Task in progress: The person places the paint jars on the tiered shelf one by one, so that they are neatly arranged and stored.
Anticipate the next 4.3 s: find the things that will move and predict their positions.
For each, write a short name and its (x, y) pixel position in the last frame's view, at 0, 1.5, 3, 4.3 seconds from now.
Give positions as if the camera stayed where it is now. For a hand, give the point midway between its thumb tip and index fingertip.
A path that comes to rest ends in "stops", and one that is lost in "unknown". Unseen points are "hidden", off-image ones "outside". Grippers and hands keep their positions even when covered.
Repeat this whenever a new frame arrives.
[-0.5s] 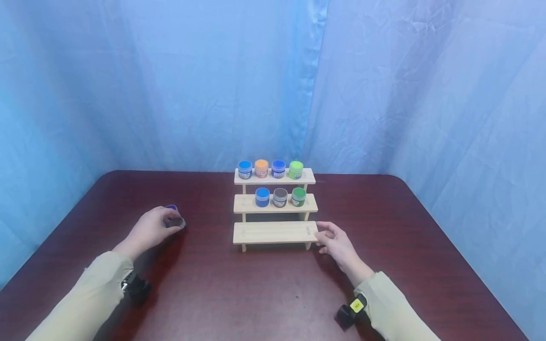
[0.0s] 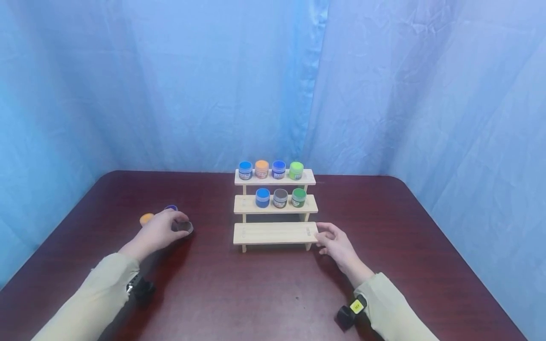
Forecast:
dark brown paint jar: (184, 227) (195, 234) (204, 224) (233, 200)
left hand: (194, 226) (205, 232) (214, 221) (243, 197)

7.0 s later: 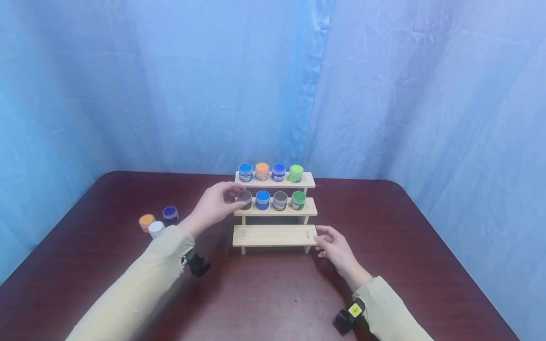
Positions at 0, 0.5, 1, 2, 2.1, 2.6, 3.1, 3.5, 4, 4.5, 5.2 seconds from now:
left hand: (249, 195) (240, 198) (232, 207) (202, 215) (198, 215) (177, 216) (165, 219) (164, 222) (165, 225) (166, 225) (173, 232)

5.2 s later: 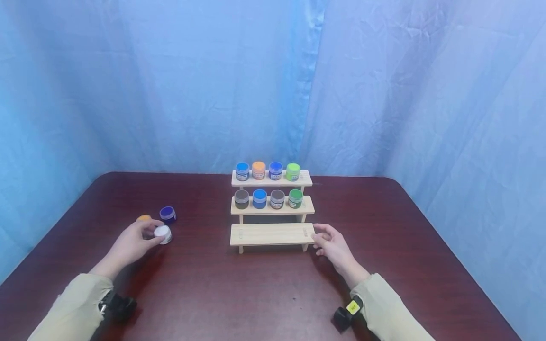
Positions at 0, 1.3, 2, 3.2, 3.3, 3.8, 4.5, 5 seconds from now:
white paint jar: (163, 234) (167, 238) (167, 235) (181, 229) (184, 228) (198, 221) (233, 213) (262, 217)
left hand: (170, 233) (176, 236) (174, 231) (190, 226) (193, 224) (206, 217) (240, 209) (269, 212)

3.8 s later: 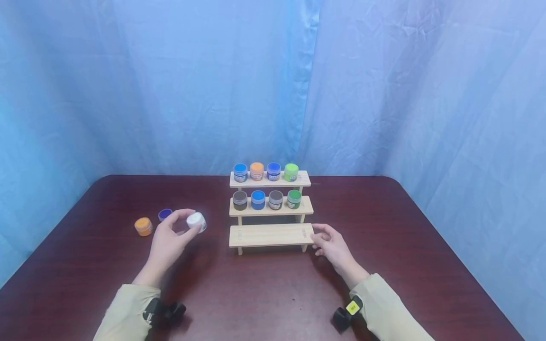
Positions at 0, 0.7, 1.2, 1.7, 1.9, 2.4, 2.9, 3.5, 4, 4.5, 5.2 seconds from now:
white paint jar: (196, 223) (231, 214) (261, 217) (285, 223) (290, 224) (298, 226) (300, 229) stops
left hand: (205, 218) (238, 211) (268, 213) (292, 219) (297, 220) (305, 221) (307, 225) (307, 226) (307, 226) (301, 221) (290, 224)

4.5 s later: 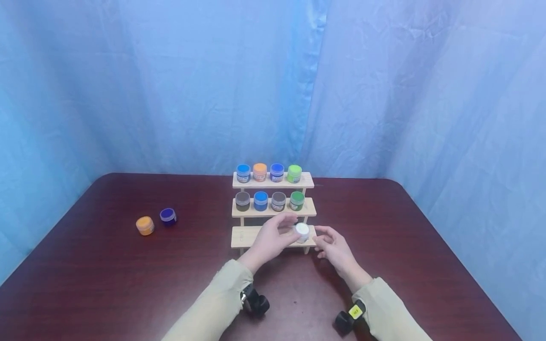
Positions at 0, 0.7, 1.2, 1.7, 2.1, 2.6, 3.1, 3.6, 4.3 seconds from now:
left hand: (304, 223) (292, 226) (275, 231) (246, 233) (215, 231) (187, 230) (170, 226) (159, 226) (147, 219)

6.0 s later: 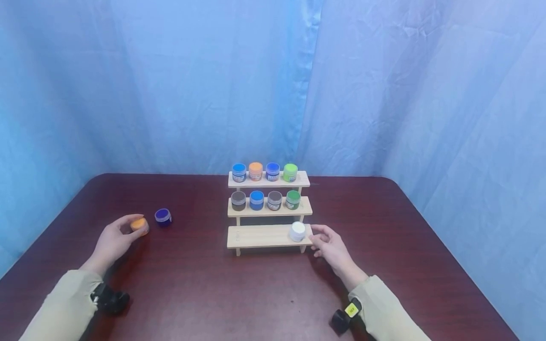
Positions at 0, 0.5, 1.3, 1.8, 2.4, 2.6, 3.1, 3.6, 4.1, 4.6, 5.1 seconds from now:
orange paint jar: (140, 226) (140, 226) (136, 223) (139, 220) (138, 226) (140, 228) (152, 229) (164, 228) (183, 227) (197, 225) (210, 226)
left hand: (153, 220) (153, 221) (146, 217) (148, 214) (148, 221) (150, 222) (161, 223) (175, 223) (192, 221) (207, 219) (219, 219)

